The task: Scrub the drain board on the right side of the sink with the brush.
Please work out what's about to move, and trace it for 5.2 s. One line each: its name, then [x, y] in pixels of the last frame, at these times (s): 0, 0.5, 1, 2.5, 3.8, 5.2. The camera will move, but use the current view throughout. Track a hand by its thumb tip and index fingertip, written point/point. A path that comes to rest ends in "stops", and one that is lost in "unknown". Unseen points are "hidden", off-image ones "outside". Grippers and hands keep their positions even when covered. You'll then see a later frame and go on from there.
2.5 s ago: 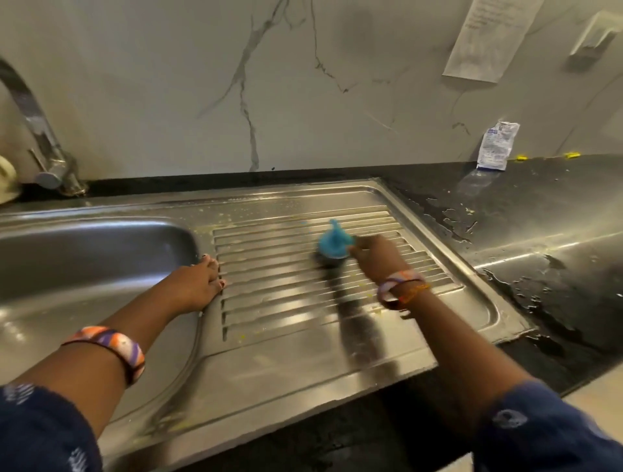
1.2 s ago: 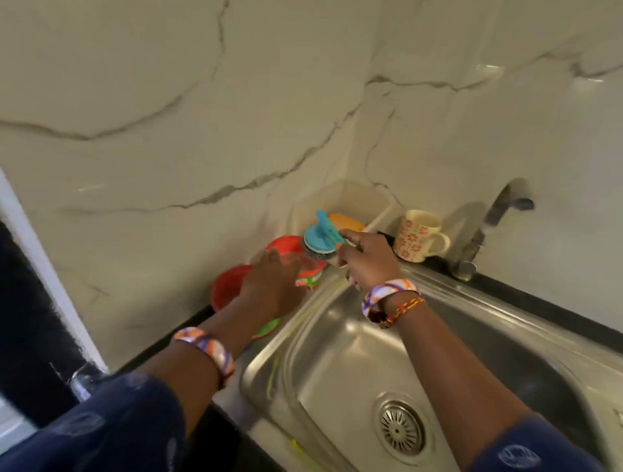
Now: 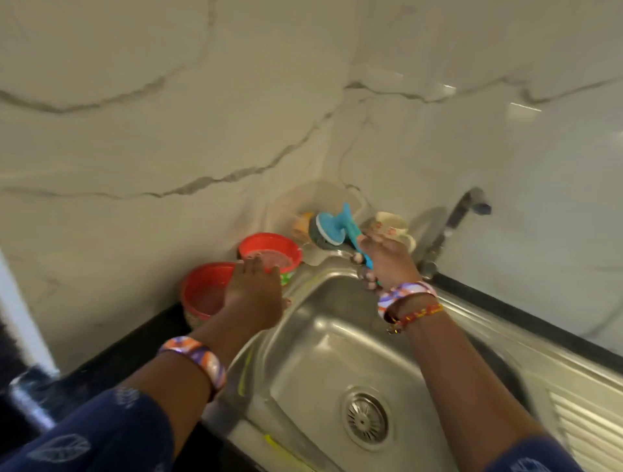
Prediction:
blue dish scrub brush: [339, 229] outside outside outside outside outside
left hand: [292, 296]/[276, 260] outside/[496, 440] outside outside outside outside
right hand: [359, 239]/[352, 235] outside outside outside outside outside

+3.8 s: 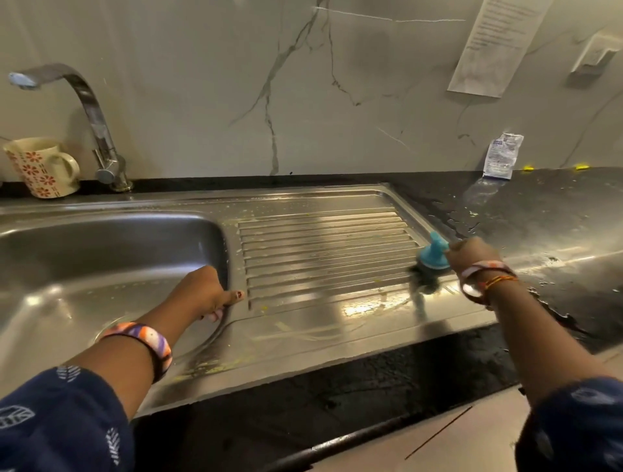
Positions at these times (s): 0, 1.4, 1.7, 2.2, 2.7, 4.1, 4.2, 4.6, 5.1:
blue dish scrub brush: [436, 253] [297, 276] [464, 265] [272, 293] [459, 267] [281, 288] [366, 272] [432, 262] [458, 263]
right hand: [445, 250]/[449, 253] [314, 275]/[310, 261] [472, 264]/[471, 261] [288, 288]/[282, 275] [459, 260]/[463, 265] [311, 279]/[306, 270] [378, 265]/[377, 261] [446, 253]/[452, 255] [458, 253]/[463, 255]

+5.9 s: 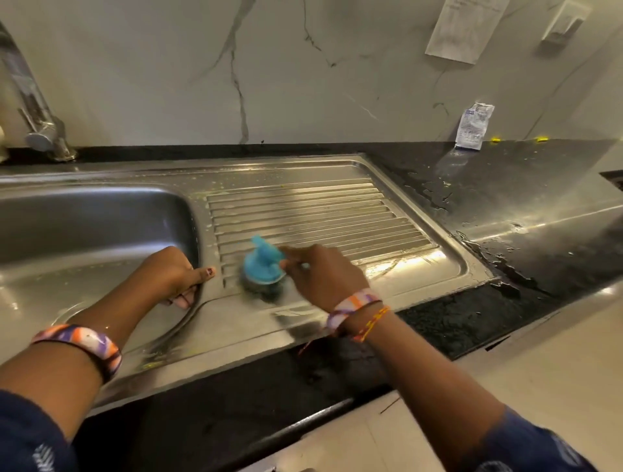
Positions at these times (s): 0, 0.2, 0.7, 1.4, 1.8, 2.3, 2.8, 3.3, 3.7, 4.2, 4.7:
blue dish scrub brush: [265, 264] [400, 236] [218, 269] [340, 248] [373, 229] [238, 236] [416, 210] [286, 205] [371, 178] [316, 170] [216, 173]
left hand: [214, 267]/[194, 293] [215, 266]/[195, 293] [202, 275]/[194, 291] [213, 270]/[193, 295] [215, 271]/[195, 289] [215, 271]/[197, 289] [216, 272]/[199, 289] [216, 272]/[189, 211] [218, 270]/[207, 226] [217, 266]/[208, 233] [218, 251]/[216, 231]
right hand: [297, 254]/[290, 240] [423, 233]/[422, 231] [234, 264]/[230, 255] [339, 240]/[338, 240] [394, 218]/[398, 221] [253, 231]/[250, 227] [420, 202]/[424, 205] [298, 194]/[298, 192] [377, 184]/[386, 187] [333, 166]/[339, 169] [230, 169]/[227, 168]

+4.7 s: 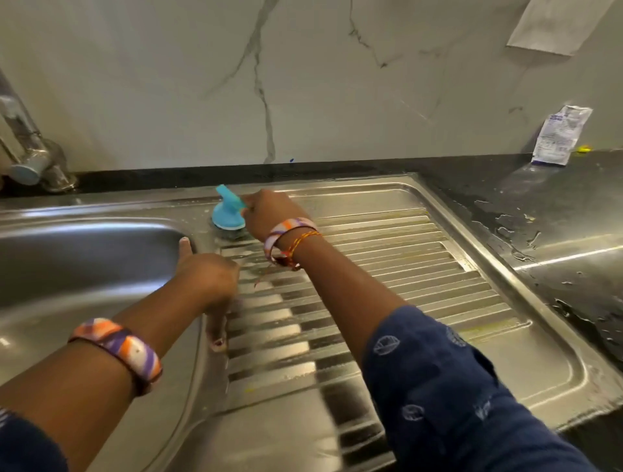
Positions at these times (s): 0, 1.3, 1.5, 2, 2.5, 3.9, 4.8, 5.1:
blue dish scrub brush: [230, 211] [412, 186] [418, 194] [572, 365] outside [425, 365] [322, 411] [281, 428]
left hand: [226, 319]/[226, 285] [321, 333]/[308, 287] [321, 330]/[306, 285] [295, 331]/[269, 298] [121, 460]/outside [156, 427]/[141, 409] [152, 423]/[142, 406] [151, 427]/[139, 410]
right hand: [247, 208]/[244, 203] [416, 190]/[425, 185] [427, 197]/[435, 194] [582, 366]/[582, 363] outside [421, 362]/[413, 345] [349, 419]/[338, 380] [342, 426]/[330, 384]

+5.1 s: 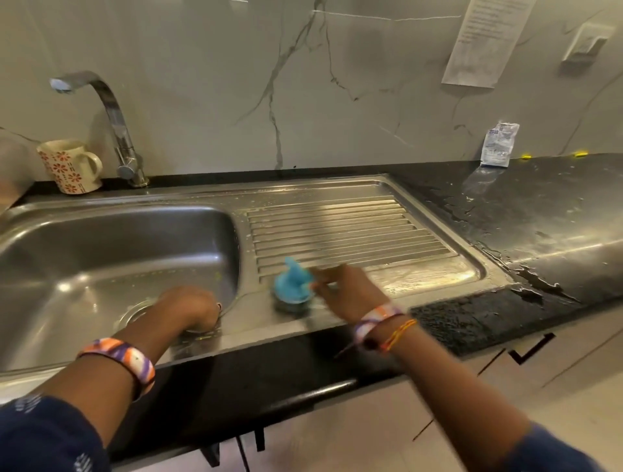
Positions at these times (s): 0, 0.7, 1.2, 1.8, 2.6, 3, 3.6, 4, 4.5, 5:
blue dish scrub brush: [295, 284] [264, 293] [418, 270] [423, 262] [395, 272] [364, 253] [441, 254] [255, 274] [447, 242] [279, 287]
left hand: [218, 302]/[206, 302] [215, 300]/[208, 293] [216, 303]/[205, 303] [214, 304]/[204, 307] [240, 309]/[213, 318] [243, 309]/[214, 320] [241, 307]/[215, 319] [239, 311]/[217, 318] [242, 306]/[214, 320] [240, 312]/[213, 320]
right hand: [327, 276]/[322, 265] [278, 288]/[275, 273] [417, 265]/[413, 258] [450, 259]/[447, 255] [426, 264]/[419, 256] [361, 250]/[358, 249] [451, 248]/[450, 248] [271, 263]/[270, 265] [458, 239]/[459, 237] [307, 281]/[299, 277]

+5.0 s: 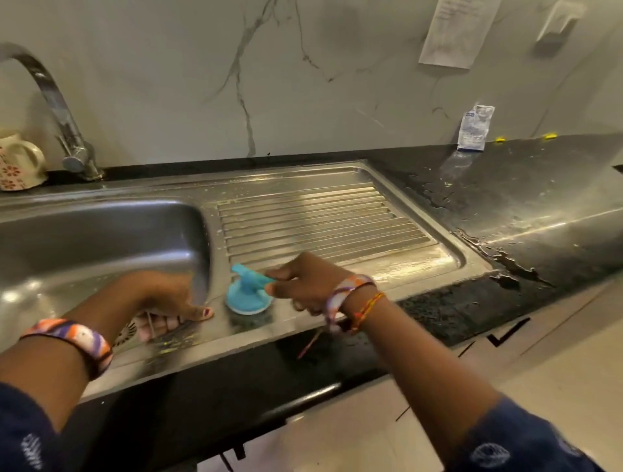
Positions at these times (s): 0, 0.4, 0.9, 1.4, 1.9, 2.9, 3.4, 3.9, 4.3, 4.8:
blue dish scrub brush: [251, 289] [450, 246] [322, 280] [425, 262] [429, 259] [442, 249] [295, 257] [55, 256] outside outside
left hand: [211, 316]/[181, 327] [211, 315]/[181, 326] [209, 316]/[178, 325] [210, 316]/[176, 325] [210, 313]/[178, 322] [213, 314]/[180, 322] [209, 312]/[172, 323] outside outside outside
right hand: [282, 282]/[274, 276] [450, 241]/[452, 240] [339, 275]/[340, 281] [425, 256]/[436, 265] [439, 250]/[452, 261] [452, 242]/[462, 253] [295, 253]/[302, 263] [84, 269]/[59, 269] outside outside

